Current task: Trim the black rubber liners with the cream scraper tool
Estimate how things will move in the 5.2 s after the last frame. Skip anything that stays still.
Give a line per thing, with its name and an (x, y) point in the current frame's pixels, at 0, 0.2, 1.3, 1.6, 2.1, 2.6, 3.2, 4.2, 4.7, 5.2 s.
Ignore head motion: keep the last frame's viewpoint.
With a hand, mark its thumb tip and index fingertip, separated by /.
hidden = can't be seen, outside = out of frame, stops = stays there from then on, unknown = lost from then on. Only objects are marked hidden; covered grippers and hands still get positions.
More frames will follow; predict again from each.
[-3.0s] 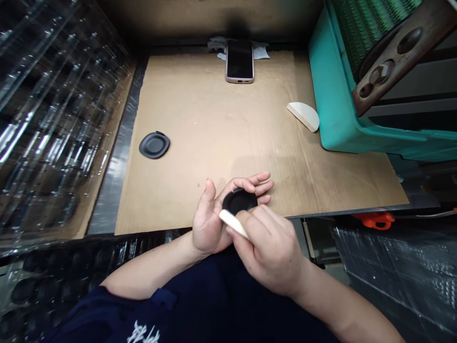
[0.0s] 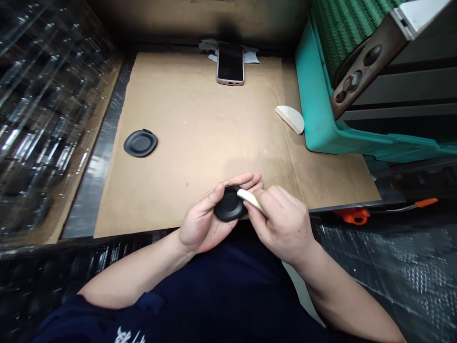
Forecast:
cream scraper tool: (251, 200) (251, 200) (263, 224) (233, 221) (235, 208) (243, 203) (232, 206) (253, 224) (235, 202) (235, 201)
left hand: (221, 181)/(250, 177) (221, 180)/(251, 178) (208, 174)/(252, 176) (222, 185)/(253, 176) (225, 189)/(254, 178) (223, 188)/(253, 181) (200, 177)/(250, 190) (198, 173)/(253, 183) (227, 186)/(257, 185) (226, 185)/(255, 183)
right hand: (249, 205)/(247, 204) (249, 201)/(248, 204) (254, 226)/(253, 218) (244, 218)/(235, 210) (244, 213)/(237, 207) (246, 209)/(243, 205) (235, 214)/(229, 207) (253, 224)/(246, 219) (247, 207)/(239, 199) (248, 205)/(239, 197)

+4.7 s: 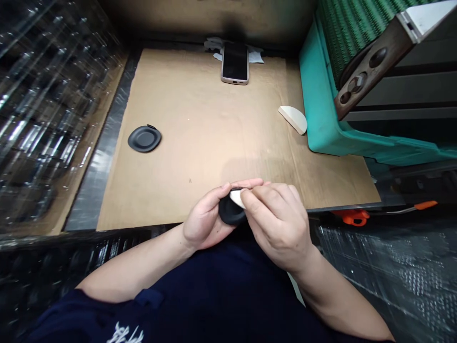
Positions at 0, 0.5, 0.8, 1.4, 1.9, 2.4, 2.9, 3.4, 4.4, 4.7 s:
cream scraper tool: (238, 198) (238, 197) (233, 201) (274, 211) (248, 203) (249, 208) (236, 227) (236, 228) (221, 240) (281, 222)
left hand: (230, 182)/(260, 183) (229, 181)/(258, 181) (229, 180)/(258, 180) (209, 170)/(257, 174) (229, 184)/(256, 176) (227, 184)/(256, 177) (223, 178)/(252, 173) (226, 181)/(253, 183) (207, 170)/(254, 189) (203, 169)/(252, 186)
right hand: (250, 203)/(242, 195) (251, 202)/(242, 193) (245, 206)/(239, 197) (266, 210)/(267, 201) (251, 206)/(247, 201) (247, 211)/(244, 206) (243, 224)/(239, 216) (241, 225)/(236, 218) (230, 240)/(222, 237) (267, 225)/(271, 221)

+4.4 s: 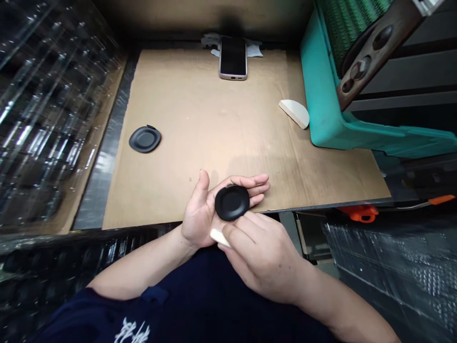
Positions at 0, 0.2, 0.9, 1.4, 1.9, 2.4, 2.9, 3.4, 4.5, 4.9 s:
cream scraper tool: (221, 237) (280, 219) (213, 243) (241, 223) (298, 209) (287, 219) (238, 240) (278, 204) (298, 184) (299, 185)
black oval rubber liner: (232, 202) (232, 202) (231, 200) (231, 199) (227, 204) (225, 198) (230, 199) (227, 195) (200, 178) (144, 144)
black oval rubber liner: (145, 139) (145, 139) (145, 139) (145, 139) (145, 139) (145, 139) (145, 139) (145, 139) (145, 139) (141, 83)
right hand: (230, 237)/(222, 234) (266, 222)/(270, 218) (223, 247)/(193, 233) (249, 236)/(225, 221) (292, 218)/(292, 192) (281, 227)/(284, 201) (236, 237)/(222, 222) (268, 205)/(271, 187) (289, 183)/(290, 172) (292, 183)/(291, 173)

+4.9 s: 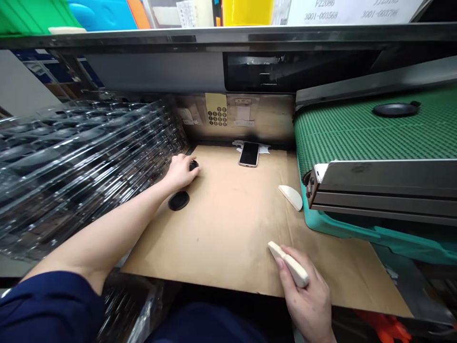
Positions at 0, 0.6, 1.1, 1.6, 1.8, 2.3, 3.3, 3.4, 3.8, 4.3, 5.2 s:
cream scraper tool: (288, 264) (288, 267) (293, 272) (289, 268) (286, 265) (291, 264) (256, 292) (247, 282) (228, 258) (225, 273) (219, 268)
black oval rubber liner: (396, 110) (396, 110) (396, 110) (396, 110) (396, 110) (344, 100) (226, 254) stops
left hand: (202, 170)/(198, 161) (187, 195)/(189, 185) (184, 200)/(186, 192) (288, 149)/(291, 130) (374, 113)/(374, 87) (339, 115)/(346, 90) (220, 231)/(246, 234) (217, 229)/(245, 233) (222, 237)/(246, 234) (220, 237)/(240, 237) (213, 225)/(241, 246)
right hand: (282, 261)/(282, 250) (283, 263)/(283, 254) (288, 270)/(285, 260) (286, 270)/(284, 260) (284, 267)/(283, 257) (289, 266)/(286, 254) (248, 291)/(250, 282) (244, 284)/(241, 274) (232, 268)/(230, 255) (229, 272)/(226, 263) (223, 272)/(219, 263)

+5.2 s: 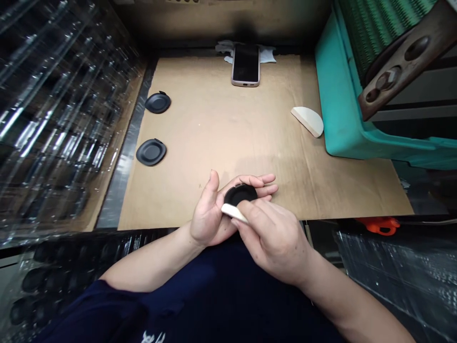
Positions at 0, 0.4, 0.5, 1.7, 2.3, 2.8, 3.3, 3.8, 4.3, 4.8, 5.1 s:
cream scraper tool: (235, 212) (235, 234) (256, 221) (239, 213) (255, 185) (249, 209) (254, 196) (246, 197) (258, 210) (255, 205) (248, 194)
left hand: (216, 167)/(260, 186) (211, 166)/(259, 184) (209, 165)/(257, 184) (222, 177)/(245, 178) (239, 181)/(261, 180) (233, 178)/(260, 179) (237, 179)/(264, 177) (243, 181)/(268, 184) (232, 172)/(268, 179) (226, 171)/(265, 175) (234, 181)/(260, 173)
right hand: (241, 215)/(234, 207) (242, 235)/(230, 224) (252, 224)/(244, 211) (243, 216)/(239, 205) (261, 193)/(258, 180) (251, 215)/(248, 201) (264, 200)/(256, 191) (263, 203)/(253, 196) (263, 212)/(254, 205) (264, 209)/(255, 201) (254, 200)/(245, 190)

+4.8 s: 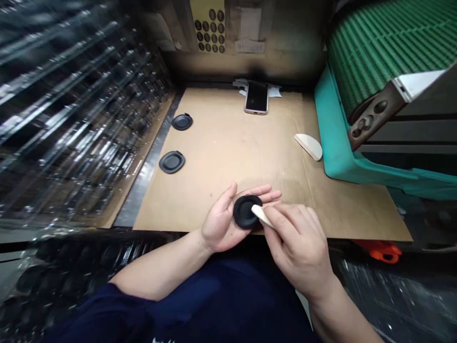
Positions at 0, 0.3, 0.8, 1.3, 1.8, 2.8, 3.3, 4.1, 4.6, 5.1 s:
cream scraper tool: (262, 215) (256, 206) (260, 209) (281, 218) (262, 214) (257, 211) (262, 225) (245, 228) (251, 233) (264, 230)
left hand: (238, 183)/(271, 190) (244, 193)/(267, 188) (246, 192)/(271, 190) (233, 180)/(270, 186) (244, 192)/(270, 189) (248, 195)/(273, 192) (232, 183)/(267, 195) (240, 190)/(262, 192) (244, 190)/(271, 190) (238, 191)/(270, 188)
right hand: (269, 221)/(262, 212) (261, 212)/(253, 202) (263, 212)/(256, 205) (278, 220)/(273, 209) (267, 218)/(259, 215) (264, 219)/(256, 209) (257, 227)/(252, 217) (251, 230)/(246, 221) (254, 236)/(248, 223) (266, 232)/(263, 224)

